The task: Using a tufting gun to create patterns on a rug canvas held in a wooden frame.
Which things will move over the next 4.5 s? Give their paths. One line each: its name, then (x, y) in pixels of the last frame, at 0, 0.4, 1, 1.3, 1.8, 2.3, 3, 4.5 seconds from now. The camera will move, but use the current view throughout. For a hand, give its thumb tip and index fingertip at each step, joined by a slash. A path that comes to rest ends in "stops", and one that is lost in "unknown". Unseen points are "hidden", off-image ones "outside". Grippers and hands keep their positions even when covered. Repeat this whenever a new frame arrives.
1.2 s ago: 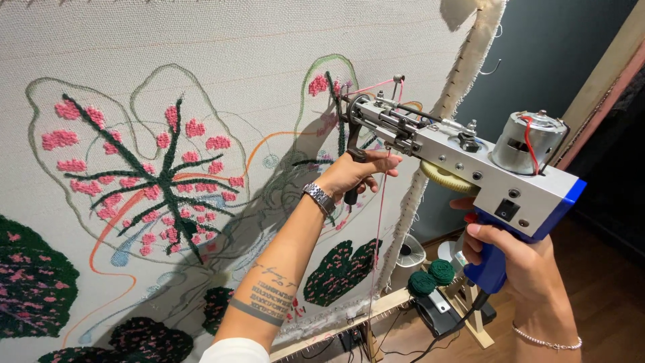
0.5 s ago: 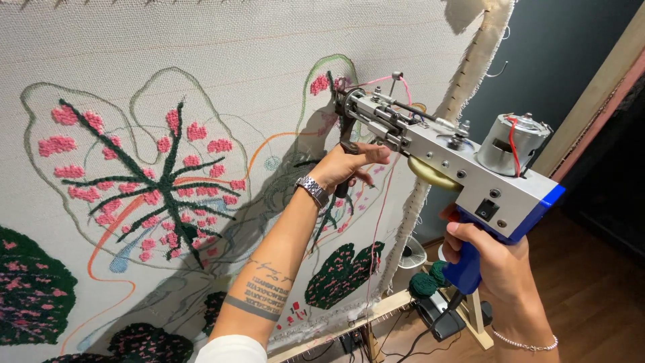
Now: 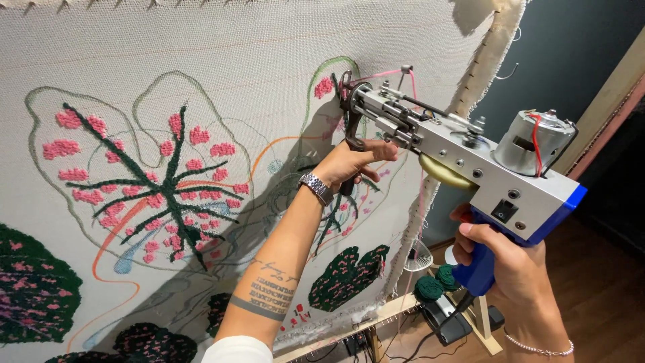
silver and blue tufting gun: (480, 173) (505, 180) (529, 183) (527, 180) (510, 170) (482, 163) (473, 167) (372, 204)
left hand: (386, 152)/(393, 151) (397, 168)/(408, 155) (410, 171)/(422, 167) (409, 176)/(419, 175) (398, 172)/(412, 171) (390, 158)/(401, 162) (381, 158)/(396, 152) (281, 222)/(290, 226)
right hand: (468, 226)/(467, 211) (498, 240)/(494, 216) (520, 246)/(507, 221) (519, 242)/(511, 214) (506, 232)/(497, 204) (477, 221)/(468, 200) (466, 222)/(470, 205) (436, 126)/(411, 126)

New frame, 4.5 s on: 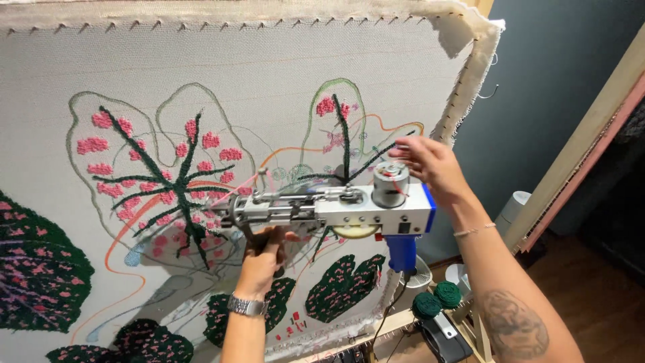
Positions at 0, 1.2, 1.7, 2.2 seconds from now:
silver and blue tufting gun: (365, 214) (321, 252) stops
left hand: (279, 231)/(289, 234) (247, 267)/(260, 272) (250, 267)/(266, 275) (250, 268)/(266, 276)
right hand: (419, 140)/(398, 141) (357, 125)/(359, 125) (347, 121)/(349, 126) (342, 121)/(344, 127)

